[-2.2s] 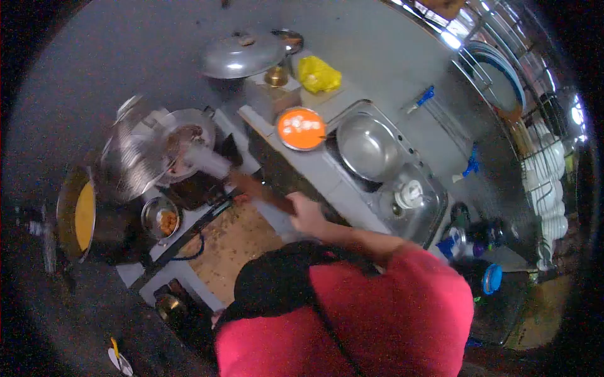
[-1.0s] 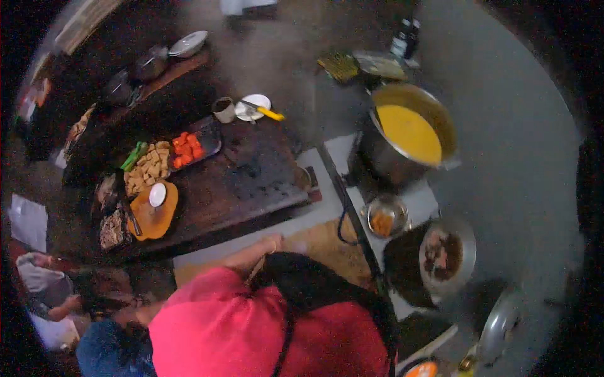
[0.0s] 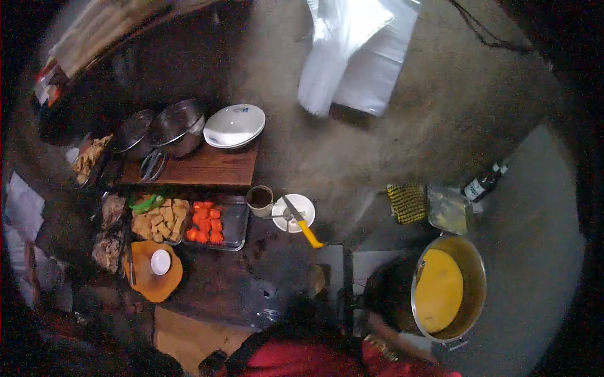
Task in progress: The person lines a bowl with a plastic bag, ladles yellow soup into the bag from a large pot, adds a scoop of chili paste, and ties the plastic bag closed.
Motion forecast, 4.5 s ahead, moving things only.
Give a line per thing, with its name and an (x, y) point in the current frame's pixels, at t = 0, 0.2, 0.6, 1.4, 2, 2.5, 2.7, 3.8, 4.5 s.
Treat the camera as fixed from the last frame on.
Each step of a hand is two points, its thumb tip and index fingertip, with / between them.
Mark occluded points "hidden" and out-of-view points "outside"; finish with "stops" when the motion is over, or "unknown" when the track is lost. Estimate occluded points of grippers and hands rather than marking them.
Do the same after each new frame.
clear plastic bag: hidden hidden (311, 65) (240, 266) (224, 293) (236, 304) (239, 326) (159, 334) (106, 334)
left hand: (231, 345)/(229, 342) (223, 281)/(220, 273) (280, 239)/(288, 232) (237, 250)/(243, 253) (192, 264)/(194, 262) (225, 306)/(227, 306) (232, 306)/(230, 308) (145, 342)/(147, 341) (103, 337)/(103, 339)
right hand: (365, 310)/(365, 303) (368, 134)/(363, 111) (310, 94)/(314, 71) (252, 241)/(262, 209) (231, 256)/(235, 259) (231, 304)/(231, 302) (229, 321)/(228, 318) (160, 314)/(163, 315) (110, 275)/(112, 273)

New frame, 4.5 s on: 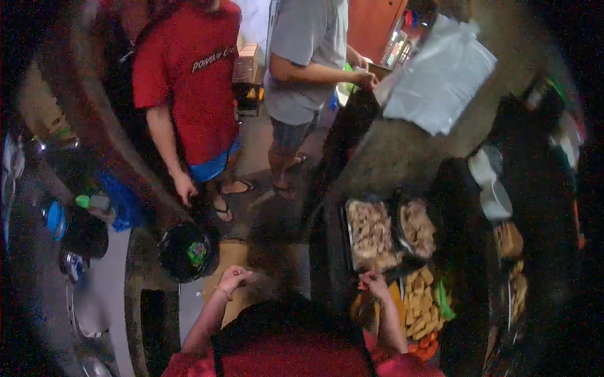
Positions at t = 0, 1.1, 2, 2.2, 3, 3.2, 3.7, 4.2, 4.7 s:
clear plastic bag: (260, 281) (309, 151) hidden hidden (320, 256) (335, 281) (327, 364) outside outside
left hand: (250, 272)/(245, 272) (314, 147)/(316, 145) (313, 169)/(313, 167) (305, 191)/(304, 190) (326, 260)/(328, 262) (338, 287)/(345, 292) (328, 367)/(335, 376) outside outside
right hand: (361, 275)/(363, 277) (342, 234)/(339, 238) (314, 268)/(312, 276) (293, 301)/(289, 309) unknown

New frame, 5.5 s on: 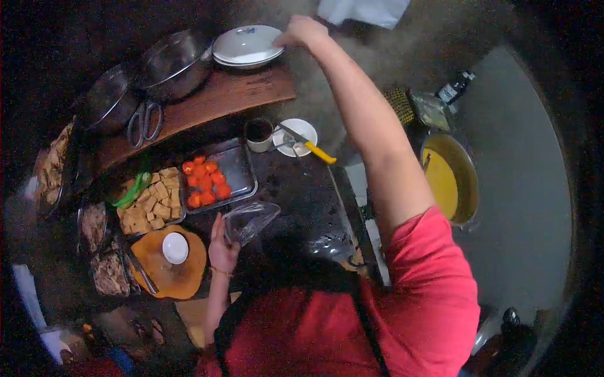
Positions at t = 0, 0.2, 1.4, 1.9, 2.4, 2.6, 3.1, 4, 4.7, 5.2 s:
clear plastic bag: (249, 221) (261, 212) (321, 149) (294, 157) (294, 178) (290, 182) (289, 177) (341, 201) (371, 173) (372, 148)
white bowl with blue flowers: (248, 43) (246, 41) (334, 166) (288, 180) (294, 180) (290, 185) hidden hidden (366, 174) (355, 150)
long-handled metal ladle: (426, 161) (426, 161) (426, 161) (426, 161) (426, 161) (426, 161) (426, 161) (426, 161) (426, 161) (463, 179)
left hand: (234, 240)/(224, 216) (250, 233)/(236, 209) (357, 215)/(357, 200) (285, 192)/(279, 183) (285, 193)/(286, 185) (274, 199)/(280, 187) unknown
right hand: (270, 35)/(295, 21) (278, 27)/(281, 20) (346, 174)/(348, 163) (314, 199)/(322, 178) (284, 195)/(291, 189) (277, 217)/(279, 202) (281, 208)/(289, 184) (347, 197)/(364, 179) (420, 156)/(417, 153) (482, 165)/(481, 166)

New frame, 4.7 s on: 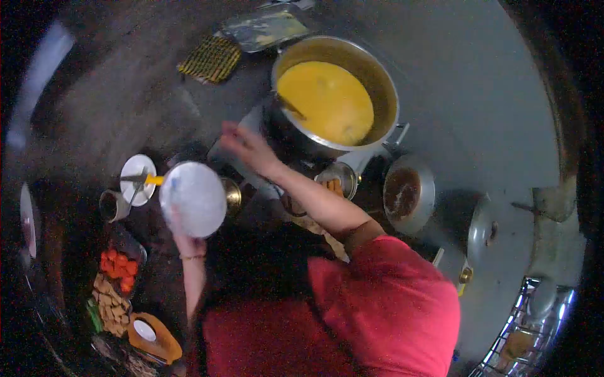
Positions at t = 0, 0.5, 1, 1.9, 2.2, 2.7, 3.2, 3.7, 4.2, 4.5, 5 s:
clear plastic bag: (192, 200) (172, 173) (179, 170) (193, 138) (207, 145) (209, 119) (236, 112) (284, 92) (313, 79) (300, 66) (271, 92)
white bowl with blue flowers: (193, 199) (173, 171) (180, 169) (194, 137) (208, 144) (210, 118) (237, 111) (287, 92) (315, 79) (302, 66) (274, 92)
long-handled metal ladle: (289, 106) (352, 91) (331, 54) (387, 93) (360, 84) (392, 107) (374, 111) (431, 112) (445, 109) (401, 105) (402, 107)
left hand: (172, 208)/(179, 198) (154, 181)/(158, 172) (165, 179)/(169, 172) (166, 146)/(179, 140) (182, 150)/(182, 146) (182, 120)/(191, 118) (212, 108)/(221, 108) (265, 80)/(268, 87) (295, 64)/(296, 66) (278, 56)/(283, 57) (254, 82)/(254, 86)
right hand: (226, 142)/(228, 131) (371, 60)/(371, 61) (338, 33)/(337, 42) (448, 77)/(443, 92) (392, 57)/(390, 66) (434, 144)/(440, 146) (440, 107)/(430, 121) (525, 171)/(510, 180) (537, 230)/(524, 228) (458, 137)/(450, 135) (495, 138)/(483, 149)

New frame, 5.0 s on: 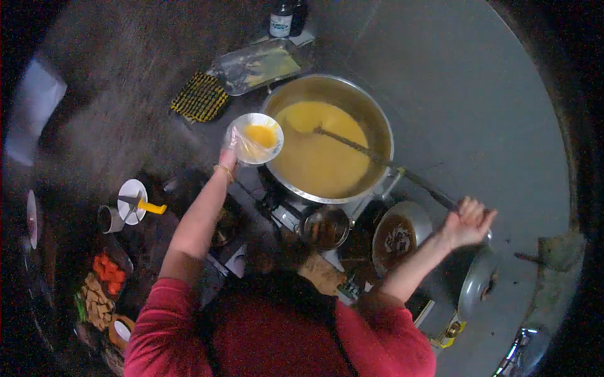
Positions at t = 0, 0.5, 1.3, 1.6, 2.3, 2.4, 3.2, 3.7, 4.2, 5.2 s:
clear plastic bag: (253, 139) (294, 124) (258, 136) (280, 134) (225, 160) (215, 165) (113, 286) (109, 279) (110, 270) (116, 274)
white bowl with blue flowers: (256, 139) (297, 125) (261, 136) (282, 134) (231, 155) (221, 160) (118, 282) (114, 276) (115, 267) (121, 270)
long-handled metal ladle: (389, 165) (418, 173) (384, 164) (405, 157) (376, 150) (324, 154) hidden hidden (236, 146) (236, 146)
small metal spoon: (129, 212) (129, 212) (129, 212) (129, 212) (129, 212) (129, 212) (129, 212) (118, 221) (129, 215) (110, 225)
left hand: (234, 128)/(239, 129) (276, 112)/(280, 113) (238, 124)/(242, 125) (260, 124)/(265, 125) unknown
right hand: (496, 210)/(477, 224) (521, 301)/(504, 300) (491, 206)/(475, 221) (527, 252)/(507, 262) (433, 158)/(432, 177) (333, 153)/(346, 168) (99, 218)/(99, 207) (98, 220)/(98, 216) (113, 213)/(116, 213) (98, 227)/(96, 222)

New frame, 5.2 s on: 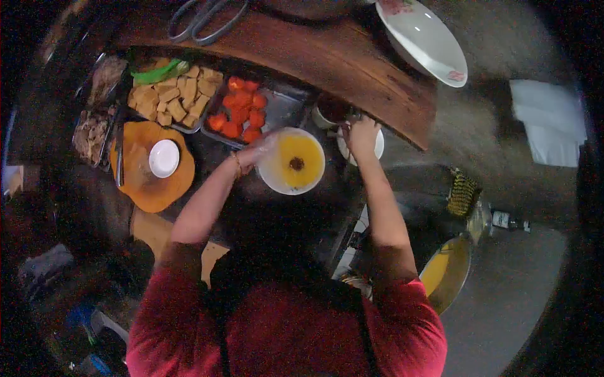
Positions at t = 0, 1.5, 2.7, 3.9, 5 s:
clear plastic bag: (289, 161) (267, 206) (254, 212) (266, 209) (258, 232)
white bowl with blue flowers: (291, 161) (260, 207) stops
small metal spoon: (340, 125) (342, 142) stops
left hand: (274, 134)/(280, 131) (260, 214)/(250, 193) (264, 214)/(257, 192) (258, 228)/(265, 222) (247, 222)/(258, 218)
right hand: (344, 117)/(347, 110) (266, 177)/(273, 182) (246, 219)/(241, 214) (253, 204)/(254, 201) (272, 226)/(263, 210)

